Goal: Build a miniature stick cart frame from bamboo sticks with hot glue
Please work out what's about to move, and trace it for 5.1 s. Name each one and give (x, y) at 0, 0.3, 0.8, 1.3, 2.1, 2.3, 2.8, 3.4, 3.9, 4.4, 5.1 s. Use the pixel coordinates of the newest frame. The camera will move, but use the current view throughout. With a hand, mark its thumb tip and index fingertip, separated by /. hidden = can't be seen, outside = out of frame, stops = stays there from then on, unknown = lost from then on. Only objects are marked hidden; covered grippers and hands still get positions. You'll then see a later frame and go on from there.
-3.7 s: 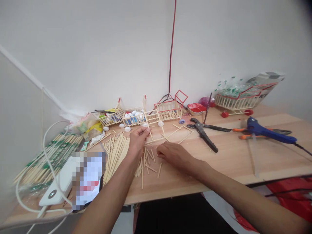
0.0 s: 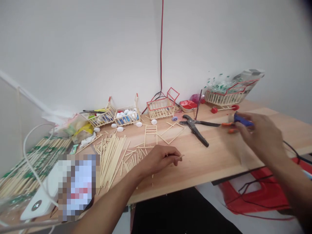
ladder-shaped bamboo stick frame: (151, 136) (151, 136) (151, 136) (152, 137) (150, 129) (148, 125) (145, 125) (143, 128) stops
blue hot glue gun: (245, 121) (246, 123) (252, 121) (236, 120) (189, 119) (184, 123) (174, 135) (170, 136) stops
short bamboo stick: (181, 156) (180, 157) (173, 157) (168, 158) stops
left hand: (180, 158)/(182, 165) (179, 158)/(180, 164) (161, 141)/(160, 144) (147, 135)/(145, 138) (144, 130)/(143, 134) (143, 126)/(142, 129) stops
right hand: (235, 124)/(237, 115) (253, 127)/(254, 124) (250, 124)/(256, 120) unknown

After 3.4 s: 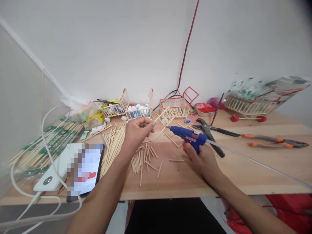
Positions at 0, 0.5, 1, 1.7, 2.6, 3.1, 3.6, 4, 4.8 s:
blue hot glue gun: (191, 138) (190, 138) (190, 138) (189, 138) (191, 138) (192, 136) (193, 135) (193, 136) (197, 133)
right hand: (185, 143)/(184, 149) (185, 143)/(183, 148) (185, 143)/(185, 149) (184, 143)/(185, 150) (185, 143)/(186, 149) (186, 142)/(186, 145) (187, 140)/(187, 148) (186, 141)/(187, 147) (190, 139)/(189, 147)

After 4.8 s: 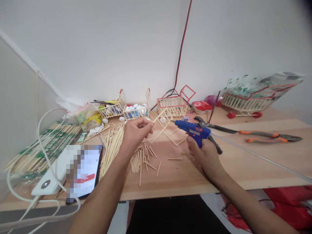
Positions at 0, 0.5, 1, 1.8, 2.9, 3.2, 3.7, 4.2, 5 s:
ladder-shaped bamboo stick frame: (160, 124) (160, 123) (159, 123) (171, 126) (176, 128) (175, 128) (175, 128) (174, 127) (173, 126)
blue hot glue gun: (195, 131) (194, 132) (193, 132) (222, 121) (210, 129) (210, 129) (210, 129) (213, 128) (217, 128)
left hand: (154, 124)/(153, 127) (154, 124)/(153, 127) (154, 123)/(152, 127) (162, 130)/(163, 131) (165, 137)/(171, 136) (165, 137)/(170, 136) (165, 137)/(171, 136) stops

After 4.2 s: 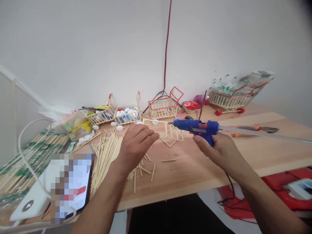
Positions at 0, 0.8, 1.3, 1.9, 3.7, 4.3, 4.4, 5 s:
ladder-shaped bamboo stick frame: (164, 129) (163, 128) (163, 128) (164, 128) (156, 120) (158, 116) (157, 116) (160, 117)
blue hot glue gun: (200, 128) (204, 127) (208, 128) (208, 128) (253, 126) (260, 129) (261, 129) (264, 130)
left hand: (155, 139)/(160, 138) (155, 138)/(160, 137) (154, 138)/(158, 136) (154, 137)/(159, 136) (149, 130)/(152, 128) (147, 129)/(149, 126) (148, 129)/(149, 126) (150, 127)/(150, 127)
right hand: (193, 136)/(208, 150) (197, 135)/(206, 148) (200, 135)/(208, 148) (200, 135)/(207, 148) (247, 132)/(252, 127) (255, 135)/(259, 129) (256, 135)/(259, 129) (255, 121)/(258, 116)

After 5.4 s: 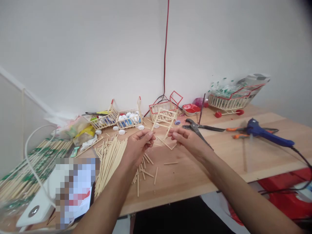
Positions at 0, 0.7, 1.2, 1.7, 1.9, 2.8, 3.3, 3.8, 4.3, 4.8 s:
ladder-shaped bamboo stick frame: (163, 125) (167, 133) (166, 137) (165, 139) (165, 139) (165, 139) (164, 140) (165, 140) (165, 140) (161, 134)
left hand: (154, 132)/(154, 134) (161, 138)/(162, 140) (160, 137)/(158, 134) (160, 137)/(158, 135) (160, 138)/(158, 136) (160, 138)/(157, 137) (160, 137)/(158, 137) (159, 138)/(155, 136) (163, 140)/(159, 140) (159, 137)/(155, 138)
right hand: (172, 134)/(168, 133) (169, 131)/(169, 134) (166, 135)/(168, 138) (165, 136)/(167, 140) (165, 136)/(167, 140) (165, 137)/(166, 140) (164, 138)/(164, 140) (164, 137)/(165, 140) (164, 137)/(164, 138) (165, 136)/(161, 140)

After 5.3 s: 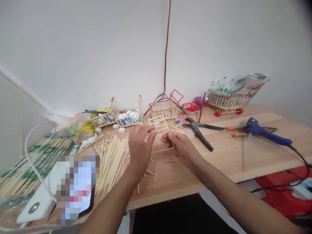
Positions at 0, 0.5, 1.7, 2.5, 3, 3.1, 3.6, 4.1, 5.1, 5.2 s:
ladder-shaped bamboo stick frame: (161, 134) (158, 135) (158, 136) (160, 134) (165, 130) (164, 131) (163, 131) (167, 134) stops
left hand: (155, 131)/(155, 130) (158, 135)/(157, 136) (159, 135)/(157, 139) (155, 131)/(155, 128) (161, 136)/(161, 134) (162, 136)/(161, 136) (160, 135)/(160, 138) (165, 137)/(164, 141) stops
right hand: (167, 132)/(162, 138) (165, 134)/(160, 141) (165, 134)/(160, 142) (168, 131)/(164, 138) (172, 128)/(167, 135) (171, 129)/(165, 135) (166, 132)/(164, 134) (168, 131)/(169, 134) stops

